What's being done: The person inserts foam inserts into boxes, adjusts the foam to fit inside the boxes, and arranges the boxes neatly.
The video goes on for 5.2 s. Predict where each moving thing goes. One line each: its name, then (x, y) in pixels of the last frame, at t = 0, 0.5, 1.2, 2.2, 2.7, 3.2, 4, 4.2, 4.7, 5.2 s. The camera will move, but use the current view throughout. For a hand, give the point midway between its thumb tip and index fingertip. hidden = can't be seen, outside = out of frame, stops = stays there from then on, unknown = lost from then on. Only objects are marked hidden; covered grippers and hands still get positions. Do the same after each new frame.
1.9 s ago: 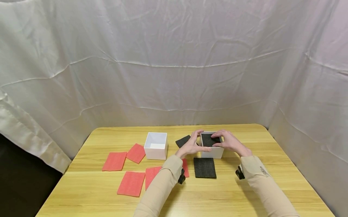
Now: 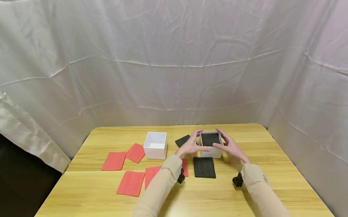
black foam square: (204, 167) (204, 167) (204, 167) (204, 167) (205, 168) (203, 168) (200, 161) (199, 160) (199, 156) (198, 148)

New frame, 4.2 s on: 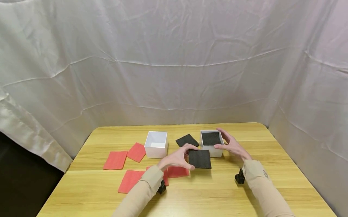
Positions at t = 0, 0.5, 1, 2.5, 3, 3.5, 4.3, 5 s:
black foam square: (200, 159) (199, 156) (199, 148) (207, 137) (208, 138) (212, 139) stops
left hand: (197, 159) (196, 154) (195, 146) (202, 136) (204, 136) (208, 137) (209, 136) (213, 140)

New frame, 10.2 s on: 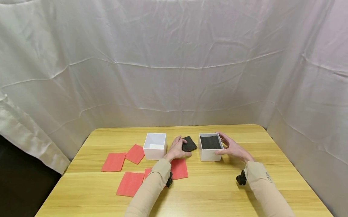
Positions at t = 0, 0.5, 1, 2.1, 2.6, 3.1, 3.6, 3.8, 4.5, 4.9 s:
black foam square: (189, 144) (189, 144) (189, 145) (189, 142) (188, 139) (189, 136) (194, 135) (196, 136) (204, 137) (208, 139)
left hand: (190, 149) (190, 148) (190, 148) (190, 145) (189, 142) (191, 138) (195, 137) (197, 138) (204, 140) (207, 140)

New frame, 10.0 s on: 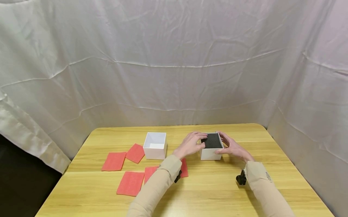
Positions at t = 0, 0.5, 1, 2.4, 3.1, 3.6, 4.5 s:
left hand: (207, 140) (207, 141) (208, 141) (209, 141) (208, 140) (205, 140) (182, 138)

